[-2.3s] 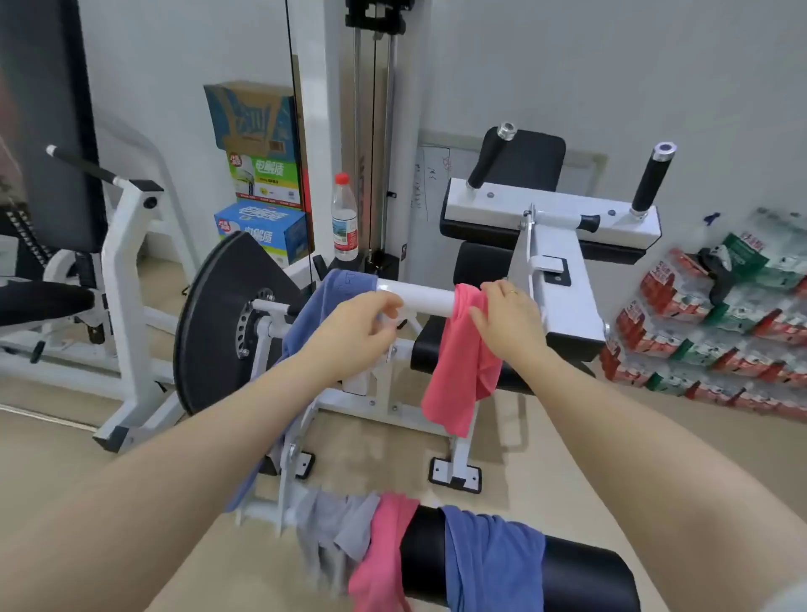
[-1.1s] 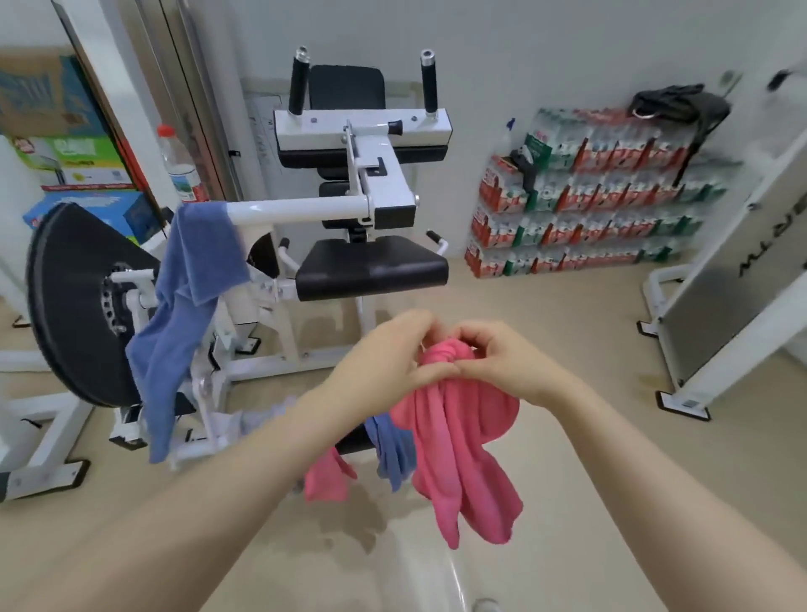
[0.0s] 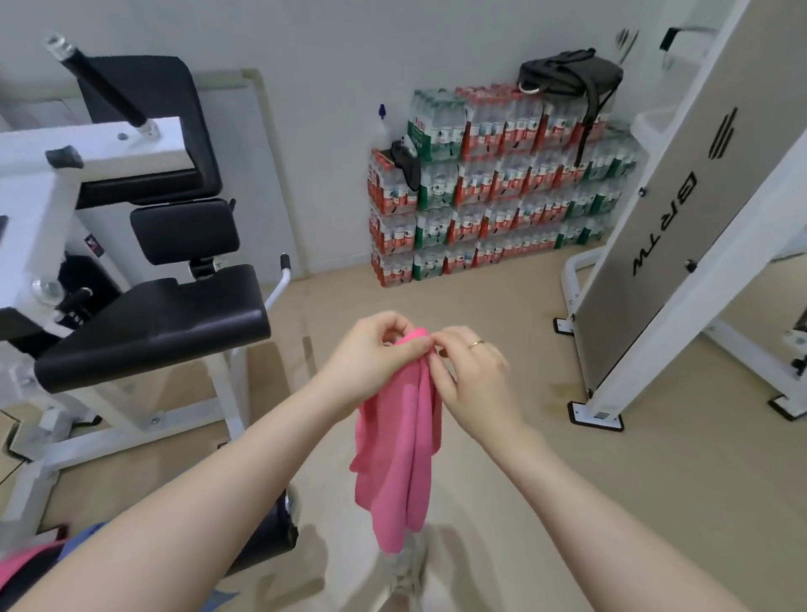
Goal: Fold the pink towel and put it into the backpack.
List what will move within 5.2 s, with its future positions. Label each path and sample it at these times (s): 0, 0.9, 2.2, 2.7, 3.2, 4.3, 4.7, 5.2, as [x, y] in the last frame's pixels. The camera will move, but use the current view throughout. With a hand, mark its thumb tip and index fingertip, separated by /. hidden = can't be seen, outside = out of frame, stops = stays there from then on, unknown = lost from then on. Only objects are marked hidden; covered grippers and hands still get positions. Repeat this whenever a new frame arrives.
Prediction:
pink towel: [398, 435] [459, 198] [480, 98] [472, 95] [469, 112] [471, 95] [476, 91] [459, 113]
left hand: [433, 335]/[424, 341] [466, 151]/[465, 161] [448, 79]/[443, 81] [435, 69]/[430, 77] [422, 89]/[420, 91] [518, 82]/[515, 83] [510, 77]/[506, 77] [418, 114]/[421, 123]
right hand: [428, 352]/[427, 348] [462, 169]/[468, 171] [524, 79]/[523, 82] [506, 66]/[505, 70] [487, 82]/[488, 82] [502, 71]/[498, 72] [484, 71]/[482, 75] [425, 86]/[421, 94]

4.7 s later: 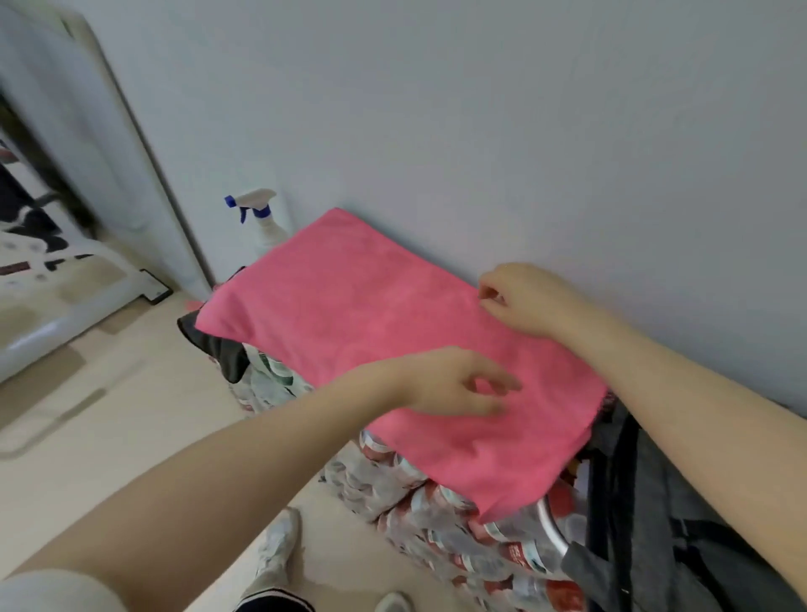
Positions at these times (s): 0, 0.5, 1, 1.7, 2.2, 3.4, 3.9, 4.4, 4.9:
pink towel: [397, 331] [361, 333] [339, 321] [348, 302] [299, 255] [403, 330] [399, 373] [400, 361] [371, 351]
left hand: [500, 398]/[519, 379] [241, 269]/[245, 289] [250, 254]/[250, 274] [224, 228]/[205, 231] [167, 120]/[164, 125] [473, 396]/[457, 398] [432, 286]/[434, 271] [397, 264]/[379, 247] [334, 209]/[333, 216]
right hand: [483, 296]/[483, 297] [286, 221]/[275, 233] [282, 209]/[279, 217] [329, 180]/[326, 179] [288, 91]/[283, 90] [534, 353]/[534, 363] [486, 338]/[492, 337] [498, 337]/[504, 331] [510, 353]/[506, 352]

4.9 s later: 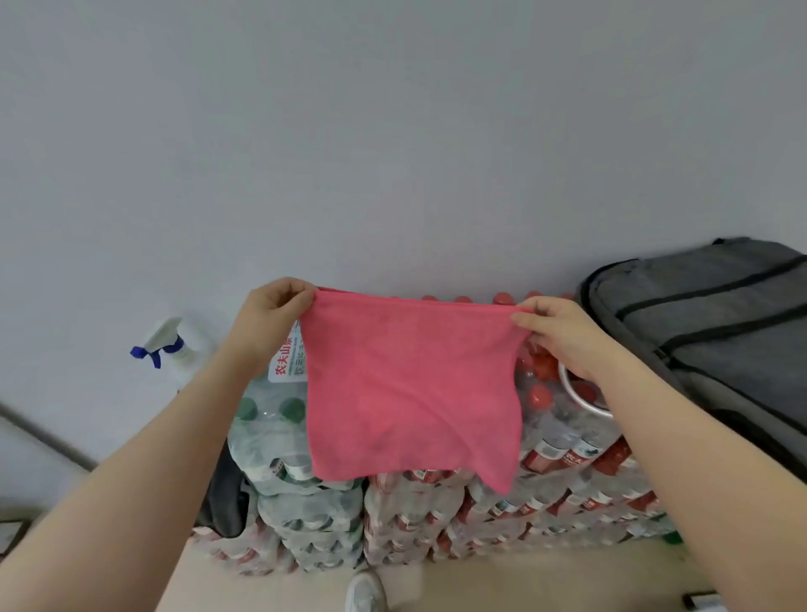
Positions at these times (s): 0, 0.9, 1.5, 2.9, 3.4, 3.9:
pink towel: [414, 385] [378, 379] [361, 380] [378, 377] [377, 390] [374, 403]
left hand: [310, 292]/[320, 298] [272, 281]/[275, 283] [333, 329]/[330, 299] [276, 456]/[261, 439] [272, 461]/[278, 474] [252, 472]/[266, 432]
right hand: [508, 319]/[510, 318] [448, 287]/[453, 286] [356, 325]/[364, 294] [464, 432]/[470, 425] [481, 445]/[480, 448] [516, 416]/[517, 401]

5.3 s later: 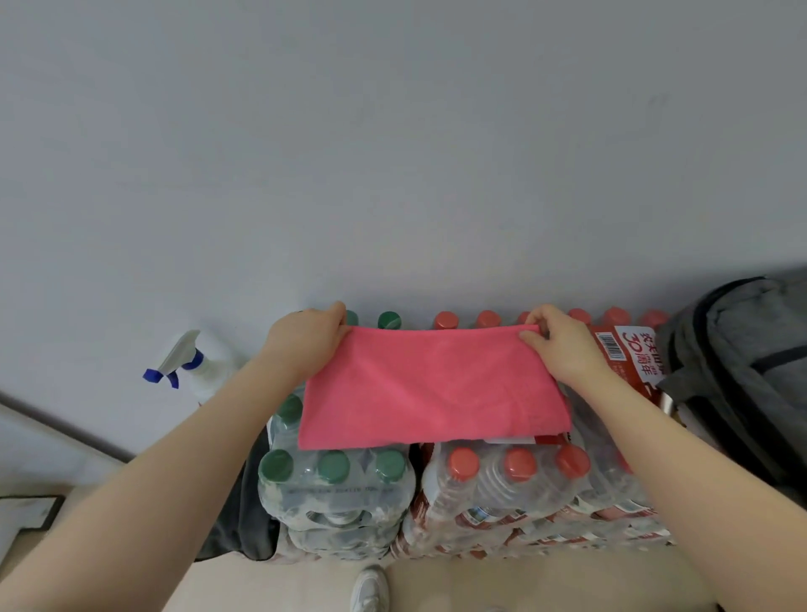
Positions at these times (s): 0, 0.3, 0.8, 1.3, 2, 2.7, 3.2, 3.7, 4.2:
pink towel: [435, 385] [426, 389] [431, 388] [419, 382] [445, 387] [438, 383] [504, 391] [506, 384] [501, 377]
left hand: [345, 316]/[331, 319] [379, 346]/[381, 322] [394, 428]/[354, 329] [489, 415]/[473, 335] [418, 334]/[412, 315] [413, 370]/[411, 359] [517, 336]/[505, 335] [512, 434]/[512, 333] [474, 427]/[510, 342]
right hand: [520, 330]/[524, 329] [455, 334]/[460, 299] [503, 354]/[528, 325] [520, 374]/[532, 373] [473, 371]/[484, 369] [465, 372]/[476, 322] [540, 333]/[516, 330] [523, 393]/[543, 334] [503, 437]/[515, 363]

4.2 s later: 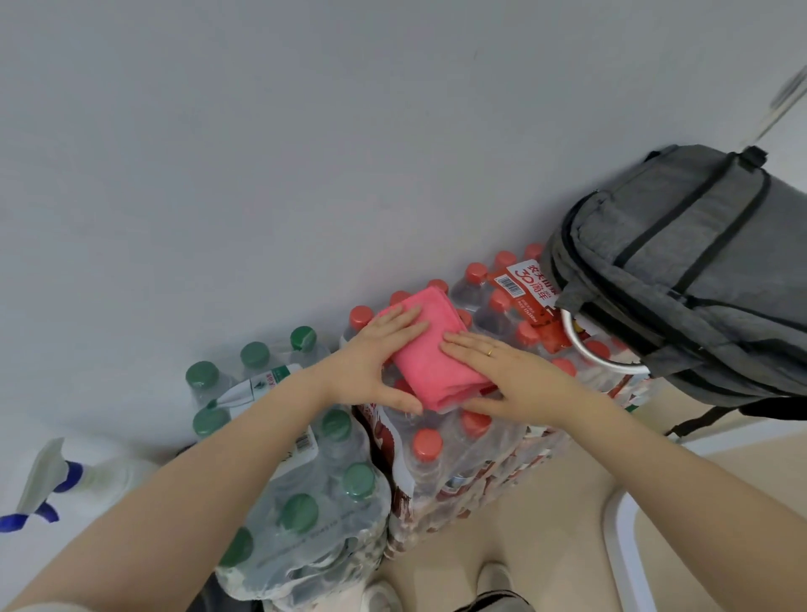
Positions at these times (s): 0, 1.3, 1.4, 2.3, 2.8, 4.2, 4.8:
pink towel: [432, 350] [478, 319] [478, 319] [478, 319] [478, 319] [748, 245] [766, 225]
gray backpack: [687, 271] [773, 254] [774, 254] [741, 269] [771, 261] [769, 266] [762, 261]
left hand: [427, 407]/[429, 313] [585, 293]/[606, 244] [619, 303]/[643, 250] [723, 243]/[708, 213] [637, 236]/[647, 209] [676, 238]/[685, 209] [721, 282]/[698, 253]
right hand: [454, 403]/[440, 332] [672, 340]/[695, 291] [686, 332]/[702, 300] [763, 234]/[760, 227] [662, 240]/[654, 206] [725, 196]/[711, 186] [724, 199]/[710, 176]

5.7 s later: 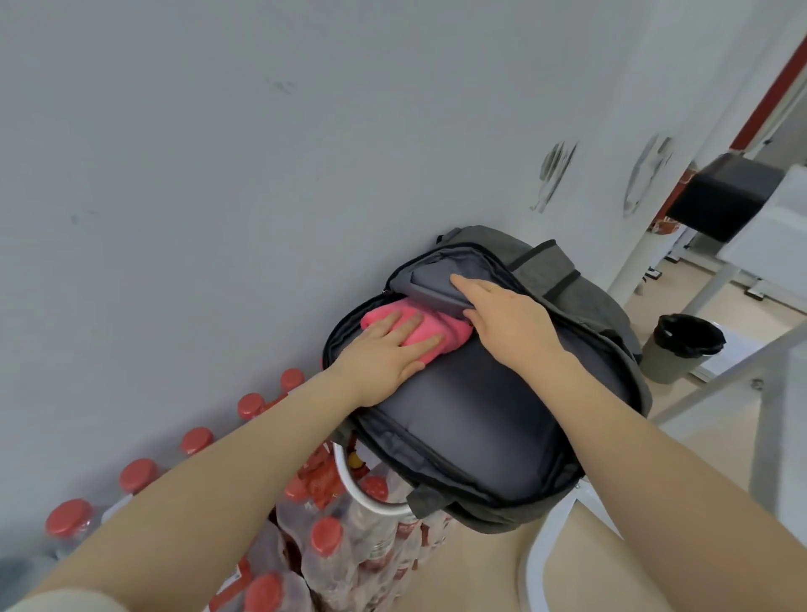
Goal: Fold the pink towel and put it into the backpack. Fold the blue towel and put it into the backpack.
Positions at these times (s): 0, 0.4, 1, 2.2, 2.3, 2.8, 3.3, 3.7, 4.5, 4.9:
pink towel: [422, 328] [397, 331] [386, 370] hidden hidden hidden hidden hidden hidden hidden
gray backpack: [492, 372] [490, 371] [497, 399] stops
left hand: [432, 360]/[436, 328] [398, 359]/[400, 345] [206, 496]/[224, 455] unknown
right hand: [465, 303]/[451, 265] [426, 334]/[432, 290] [262, 466]/[279, 435] unknown

